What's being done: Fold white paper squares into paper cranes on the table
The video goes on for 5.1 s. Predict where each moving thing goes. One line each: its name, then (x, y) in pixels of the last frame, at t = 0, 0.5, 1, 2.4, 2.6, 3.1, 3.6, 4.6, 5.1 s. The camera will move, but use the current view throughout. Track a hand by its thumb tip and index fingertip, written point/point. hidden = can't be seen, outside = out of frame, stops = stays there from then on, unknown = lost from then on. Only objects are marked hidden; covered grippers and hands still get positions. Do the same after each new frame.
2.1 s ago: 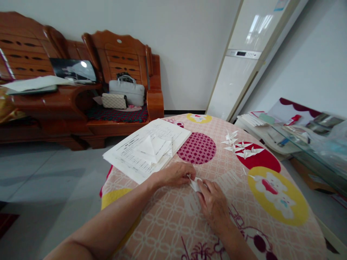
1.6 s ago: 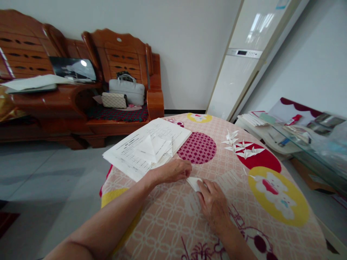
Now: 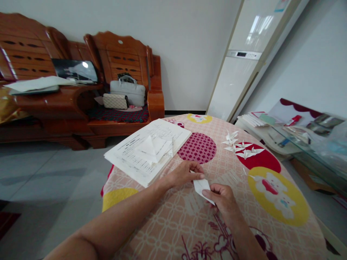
partly folded white paper crane: (202, 188) (208, 177) (204, 178) (200, 175) (200, 175) (202, 178) (203, 190) (202, 200) (202, 199)
left hand: (206, 179)/(203, 176) (209, 177)/(209, 174) (211, 178)/(207, 180) (207, 172)/(200, 178) (206, 172)/(202, 178) (208, 177)/(201, 183) (210, 189)/(205, 193) (211, 203)/(206, 203) (211, 199)/(205, 200)
right hand: (204, 191)/(207, 198) (210, 180)/(210, 190) (204, 184)/(201, 192) (201, 188)/(200, 199) (201, 188)/(200, 199) (208, 184)/(205, 193) (211, 184)/(209, 191) (213, 185)/(211, 192) (211, 186)/(208, 187)

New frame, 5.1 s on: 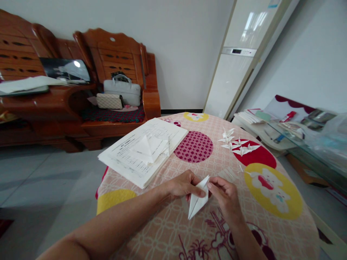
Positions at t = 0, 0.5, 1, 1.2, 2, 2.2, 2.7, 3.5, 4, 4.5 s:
partly folded white paper crane: (198, 197) (201, 199) (203, 205) (203, 206) (195, 184) (195, 183) (195, 182) (193, 184) stops
left hand: (207, 197)/(202, 198) (208, 198)/(199, 198) (211, 205)/(199, 202) (211, 205)/(203, 204) (194, 181)/(187, 183) (192, 183)/(189, 183) (193, 192)/(196, 188) (188, 189)/(190, 188) (190, 187)/(196, 183) (189, 186)/(194, 178)
right hand: (207, 184)/(204, 185) (203, 185)/(200, 178) (205, 184)/(201, 185) (208, 180)/(202, 185) (202, 185)/(198, 185) (199, 192)/(192, 194) (198, 193)/(192, 196) (200, 194)/(191, 182) (199, 193)/(190, 177) (199, 193)/(192, 178)

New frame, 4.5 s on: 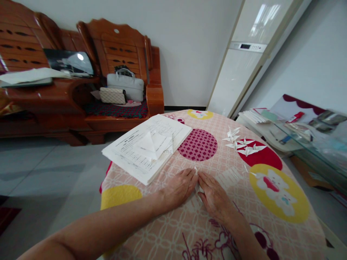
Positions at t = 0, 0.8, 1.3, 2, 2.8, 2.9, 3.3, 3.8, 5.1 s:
left hand: (193, 185)/(197, 177) (194, 184)/(198, 178) (193, 179)/(198, 169) (196, 177)/(202, 169) (195, 186)/(203, 182) (194, 185)/(202, 181) (196, 185)/(203, 183) (198, 186)/(205, 183) (198, 189)/(204, 188)
right hand: (203, 191)/(195, 177) (201, 190)/(194, 173) (198, 190)/(196, 170) (209, 183)/(203, 177) (207, 184)/(203, 178) (207, 184)/(202, 178) (204, 185)/(201, 177) (203, 188)/(200, 184) (205, 191)/(203, 197)

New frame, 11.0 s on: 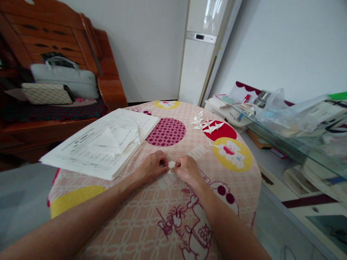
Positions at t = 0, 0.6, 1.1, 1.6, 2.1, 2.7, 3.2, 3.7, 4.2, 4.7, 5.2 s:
left hand: (166, 167)/(167, 167) (166, 167)/(166, 167) (166, 167)/(166, 168) (166, 168)/(166, 168) (160, 169)/(167, 165) (163, 171)/(170, 164) (169, 162)/(168, 148) (169, 161)/(169, 148) (172, 164)/(173, 150) (171, 165)/(174, 152) (169, 168)/(175, 158)
right hand: (173, 169)/(175, 170) (172, 169)/(174, 170) (172, 169)/(175, 170) (178, 170)/(176, 170) (184, 170)/(180, 170) (173, 168)/(172, 167) (172, 161)/(174, 161) (167, 165)/(170, 170) (169, 166)/(171, 174) (172, 161)/(175, 169) (179, 166)/(184, 173)

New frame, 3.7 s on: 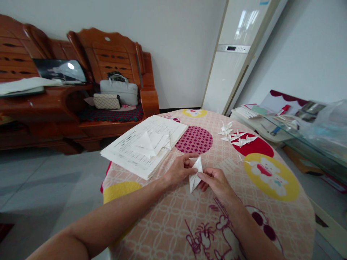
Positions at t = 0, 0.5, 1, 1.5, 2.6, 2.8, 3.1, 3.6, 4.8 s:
left hand: (199, 171)/(199, 157) (202, 174)/(202, 160) (201, 175)/(203, 161) (197, 177)/(203, 168) (192, 180)/(198, 183) (192, 180)/(198, 183) (191, 180)/(198, 182) (191, 183)/(197, 182) (192, 182)/(192, 185)
right hand: (197, 174)/(198, 180) (200, 176)/(201, 185) (203, 171)/(204, 179) (207, 177)/(212, 185) (202, 183)/(200, 187) (202, 184)/(201, 188) (202, 183)/(201, 188) (203, 185)/(200, 188) (202, 183)/(200, 189)

